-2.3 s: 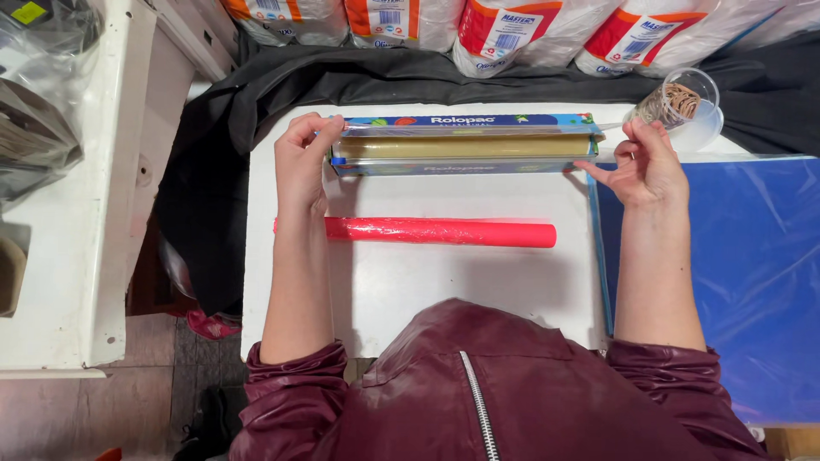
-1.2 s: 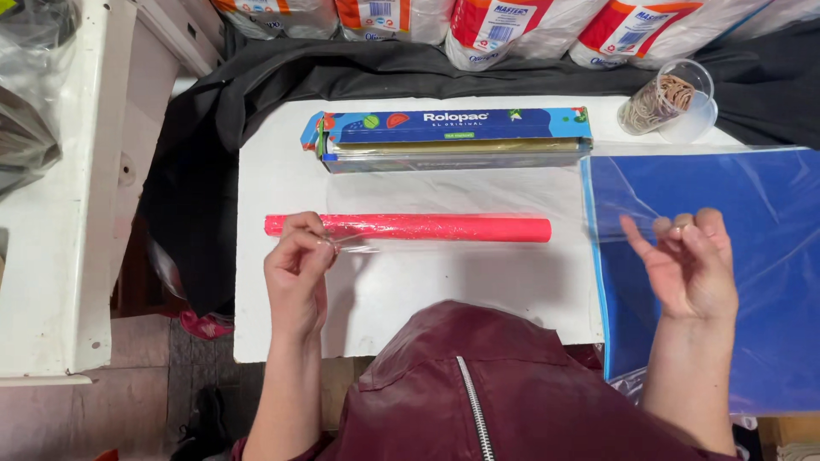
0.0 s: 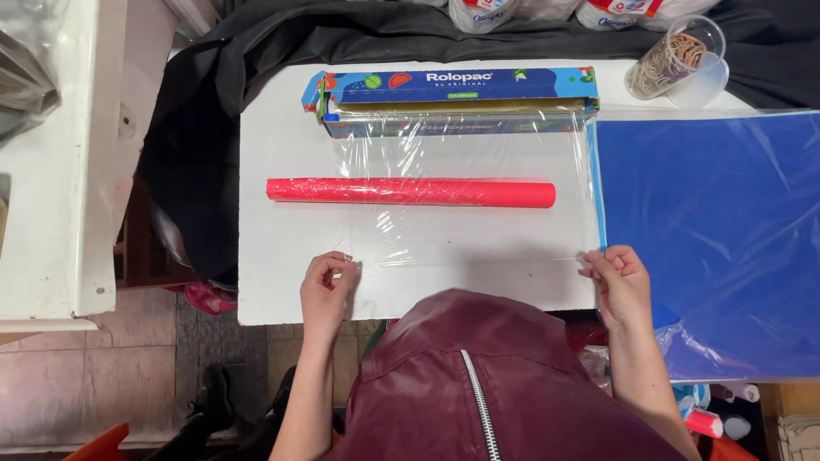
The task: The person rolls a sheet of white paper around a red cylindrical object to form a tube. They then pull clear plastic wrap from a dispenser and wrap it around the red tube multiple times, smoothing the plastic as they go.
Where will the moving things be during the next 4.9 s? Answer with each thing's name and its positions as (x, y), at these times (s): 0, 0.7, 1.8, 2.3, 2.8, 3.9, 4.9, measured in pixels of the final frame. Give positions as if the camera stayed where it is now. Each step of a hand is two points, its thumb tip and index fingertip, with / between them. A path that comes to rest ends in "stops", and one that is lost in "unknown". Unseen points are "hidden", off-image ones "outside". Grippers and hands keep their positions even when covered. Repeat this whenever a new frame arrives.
red tube: (410, 192) (413, 190) (381, 191) stops
left hand: (353, 265)/(352, 271) (339, 210)/(317, 152) (365, 231)/(335, 206) (357, 223)/(347, 223) (355, 225)/(343, 231) (316, 150)/(314, 144) (337, 132)/(336, 140)
right hand: (590, 254)/(607, 258) (580, 252)/(594, 255) (580, 253)/(593, 257) (580, 254)/(594, 257) (579, 253)/(593, 258) (455, 157)/(457, 146) (331, 119)/(331, 119)

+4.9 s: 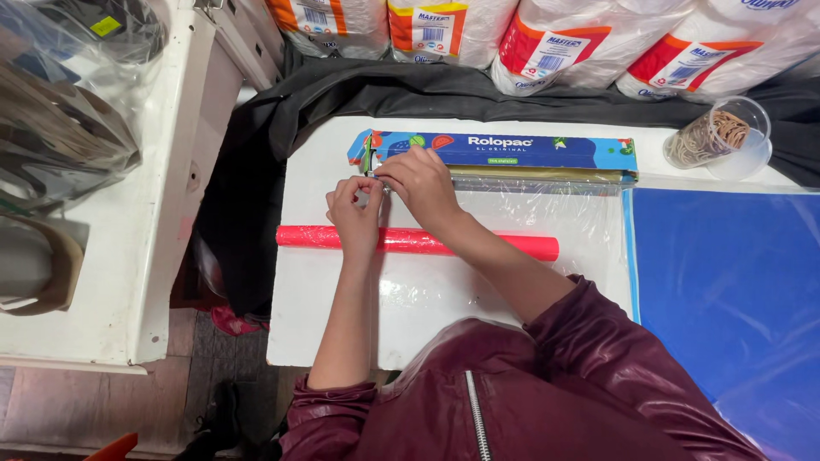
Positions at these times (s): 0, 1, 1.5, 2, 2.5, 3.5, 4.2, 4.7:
left hand: (382, 185)/(379, 191) (382, 183)/(379, 189) (382, 183)/(381, 188) (382, 184)/(382, 188) (384, 184)/(382, 188) (434, 249)/(447, 227) (438, 243)/(449, 222) (448, 254)/(459, 218)
right hand: (378, 175)/(378, 174) (417, 175)/(414, 176) (499, 178)/(495, 178) (589, 180)/(585, 182) (636, 181)/(631, 181) (512, 253)/(516, 227) (524, 249)/(523, 221) (524, 250)/(525, 219)

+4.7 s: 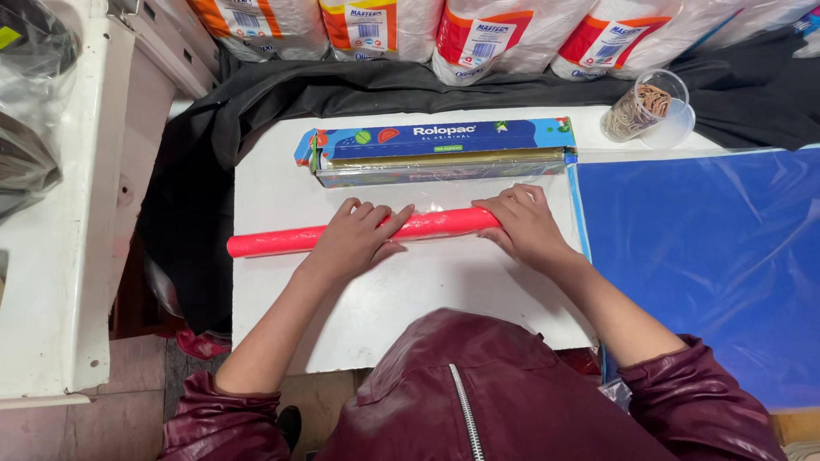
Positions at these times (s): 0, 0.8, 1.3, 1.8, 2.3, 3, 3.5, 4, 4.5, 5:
red tube: (374, 230) (371, 244) (372, 259) (388, 241) (368, 242) (389, 234) (400, 222) stops
sheet of clear plastic wrap: (455, 232) (453, 226) (466, 254) (485, 244) (472, 266) (479, 272) (466, 274) (473, 269) (471, 254) (479, 244)
left hand: (403, 246)/(410, 209) (399, 250)/(405, 226) (389, 267)/(409, 232) (394, 254)/(426, 227) (396, 250)/(404, 246) (407, 254)/(400, 222) (500, 284)/(521, 264) (427, 270)/(428, 266) (442, 254)/(438, 251) (404, 239)/(406, 231)
right hand: (476, 234)/(474, 204) (477, 252)/(480, 217) (538, 283)/(525, 212) (545, 292)/(560, 189) (551, 294)/(536, 254) (541, 298)/(536, 267) (554, 291)/(547, 265) (574, 286)/(595, 267) (456, 267)/(463, 227) (565, 244)/(560, 239)

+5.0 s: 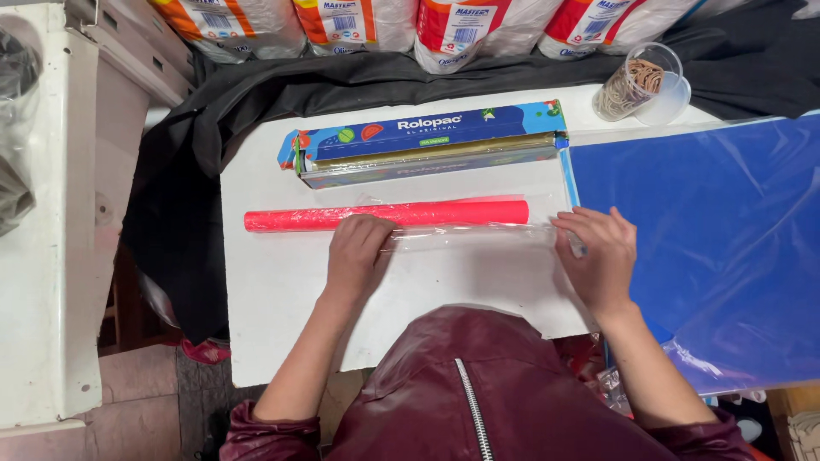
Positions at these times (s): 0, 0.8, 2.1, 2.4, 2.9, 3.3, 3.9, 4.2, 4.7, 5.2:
red tube: (386, 215) (386, 215) (388, 246) (388, 257) (386, 269) (382, 271) (381, 277) (383, 281) (385, 286) (385, 288)
sheet of clear plastic wrap: (471, 236) (474, 203) (463, 222) (465, 230) (463, 240) (464, 246) (463, 250) (462, 264) (461, 270) (462, 274)
left hand: (395, 235)/(396, 228) (371, 188)/(371, 193) (434, 254)/(435, 232) (422, 256)/(425, 235) (437, 275)/(429, 252) (459, 259)/(455, 221) (438, 240)/(427, 236) (437, 278)/(426, 270) (424, 260)/(413, 262) (425, 288)/(434, 266)
right hand: (560, 230)/(554, 226) (580, 170)/(581, 174) (469, 257)/(473, 239) (483, 254)/(491, 227) (509, 229)/(552, 180) (490, 260)/(499, 253) (491, 248)/(498, 239) (501, 270)/(501, 263) (504, 270)/(507, 263) (505, 254)/(503, 253)

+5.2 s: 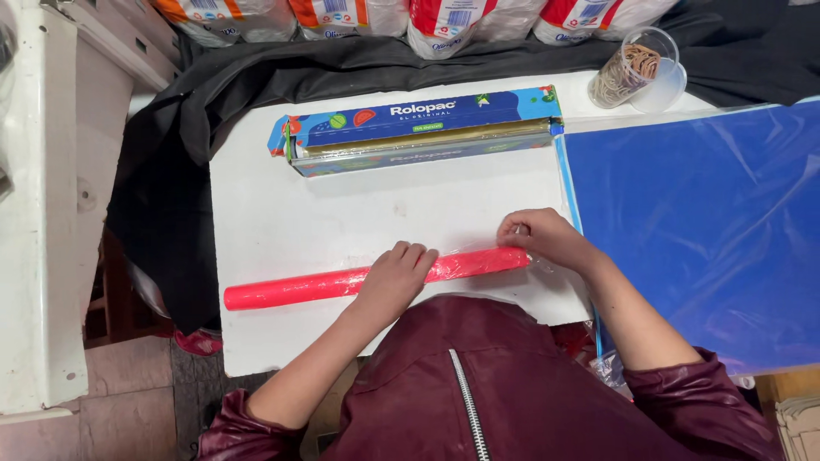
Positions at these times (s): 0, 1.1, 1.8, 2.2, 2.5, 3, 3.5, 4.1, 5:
red tube: (379, 278) (407, 245) (399, 253) (400, 254) (399, 252) (398, 251) (399, 247) (398, 243) (420, 236)
sheet of clear plastic wrap: (457, 264) (475, 214) (470, 215) (471, 219) (472, 218) (473, 219) (475, 217) (471, 211) (488, 216)
left hand: (421, 279)/(430, 256) (412, 276)/(412, 262) (416, 265)/(418, 236) (414, 265)/(418, 238) (410, 264)/(415, 237) (410, 262)/(413, 238) (401, 251)/(411, 228) (401, 250)/(408, 223) (409, 244)/(423, 198)
right hand: (501, 244)/(499, 243) (489, 212)/(488, 192) (552, 179)/(551, 184) (543, 188)/(556, 185) (564, 193)/(543, 198) (543, 196)/(555, 190) (554, 193)/(550, 199) (539, 199)/(543, 190) (542, 191)/(560, 162)

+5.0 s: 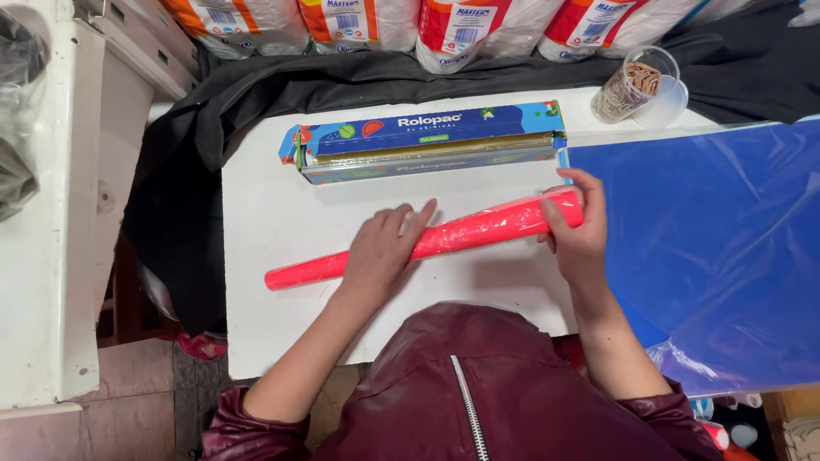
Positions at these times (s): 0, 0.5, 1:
red tube: (427, 242) (488, 240) (617, 258)
sheet of clear plastic wrap: (493, 224) (559, 221) (728, 251)
left hand: (415, 250)/(430, 205) (419, 284)/(435, 232) (409, 282)/(419, 263)
right hand: (546, 200)/(565, 173) (610, 195)/(600, 182) (704, 250)/(675, 233)

